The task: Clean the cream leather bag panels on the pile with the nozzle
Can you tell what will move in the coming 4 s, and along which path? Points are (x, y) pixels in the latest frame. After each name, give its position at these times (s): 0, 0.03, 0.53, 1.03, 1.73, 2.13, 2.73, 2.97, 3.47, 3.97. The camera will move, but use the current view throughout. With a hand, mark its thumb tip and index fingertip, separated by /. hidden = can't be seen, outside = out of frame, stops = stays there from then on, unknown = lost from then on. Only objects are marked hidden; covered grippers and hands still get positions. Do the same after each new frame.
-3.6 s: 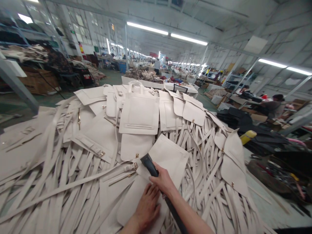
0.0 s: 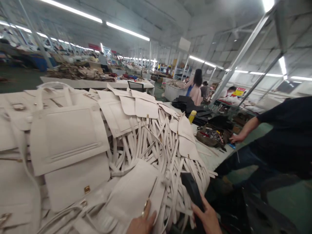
black nozzle with hose: (192, 190) (193, 192) (179, 202) (161, 177) (128, 202) (106, 209) (140, 177) (160, 191) (153, 221) (150, 220)
cream leather bag panel with straps: (123, 207) (123, 206) (116, 222) (120, 223) outside outside (113, 218) (117, 221) (119, 221) (114, 220)
right hand: (192, 204)/(195, 192) (193, 205)/(196, 193) (183, 218)/(182, 201) (161, 184)/(159, 174) (136, 212)/(128, 200) (111, 225)/(105, 208) (142, 192)/(142, 173) (163, 207)/(162, 186) outside/(155, 215) outside/(150, 213)

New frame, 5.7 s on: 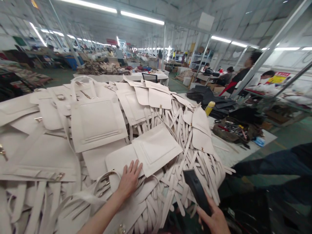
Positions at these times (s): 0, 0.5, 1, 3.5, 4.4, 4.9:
black nozzle with hose: (197, 190) (153, 170) (144, 148) (194, 168) (125, 172) (101, 204)
cream leather bag panel with straps: (93, 215) (93, 215) (93, 215) (121, 187) (115, 212) (131, 199)
left hand: (133, 177)/(142, 165) (133, 180)/(140, 166) (134, 179)/(140, 166) (141, 163)/(145, 156) (123, 231)/(131, 200) (145, 204)/(150, 192)
right hand: (198, 205)/(203, 190) (155, 180)/(151, 170) (143, 154)/(143, 147) (193, 179)/(193, 168) (127, 181)/(129, 167) (108, 213)/(104, 195)

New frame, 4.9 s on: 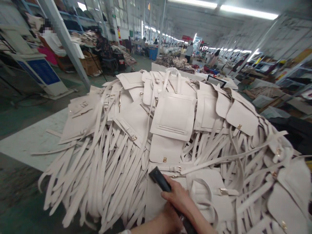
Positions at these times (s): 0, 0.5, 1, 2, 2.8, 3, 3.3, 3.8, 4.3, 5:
black nozzle with hose: (161, 181) (188, 175) (218, 219) (172, 225) outside outside outside (259, 231) outside (231, 221)
cream leather bag panel with straps: (183, 198) (183, 179) (190, 182) (187, 187) (196, 167) (200, 157) (213, 192) (212, 191) (212, 191) (209, 189)
left hand: (190, 213)/(197, 205) (189, 195)/(194, 186) (181, 179)/(192, 180) (154, 186)/(155, 187) unknown
right hand: (167, 195)/(163, 175) (192, 192)/(192, 173) outside/(220, 215) outside/(172, 215) outside/(253, 233) outside outside outside/(259, 227) outside outside/(235, 220)

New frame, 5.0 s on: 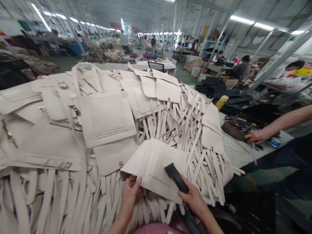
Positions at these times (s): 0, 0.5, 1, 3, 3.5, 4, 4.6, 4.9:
black nozzle with hose: (177, 179) (161, 167) (159, 186) hidden hidden (137, 104) (106, 72) (113, 69)
cream leather bag panel with straps: (157, 168) (157, 166) (160, 166) (147, 81) outside (33, 112) (48, 115) (48, 115)
left hand: (141, 179)/(137, 178) (141, 168)/(143, 166) (143, 168)/(147, 168) (134, 65)/(132, 67) outside (44, 96)/(40, 92) (94, 96)/(94, 88) (95, 97)/(95, 90)
right hand: (181, 192)/(181, 175) (167, 185)/(165, 165) (169, 202)/(158, 177) unknown

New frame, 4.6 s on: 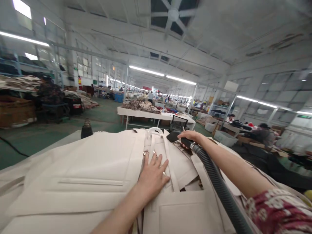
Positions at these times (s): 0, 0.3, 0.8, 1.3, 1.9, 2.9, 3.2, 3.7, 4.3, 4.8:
black nozzle with hose: (179, 138) (180, 132) (214, 132) (215, 138) (198, 138) (184, 139) (218, 148) hidden hidden hidden
left hand: (170, 175)/(169, 160) (170, 177)/(169, 162) (179, 148)/(177, 148) (166, 134)/(167, 131) (169, 140)/(168, 134) (171, 141)/(172, 134) (176, 147)/(173, 139) unknown
right hand: (176, 136)/(178, 137) (177, 131)/(178, 132) (213, 131)/(215, 131) (217, 139)/(216, 138) (198, 142)/(196, 139) (187, 141)/(184, 138) (222, 155)/(215, 149) unknown

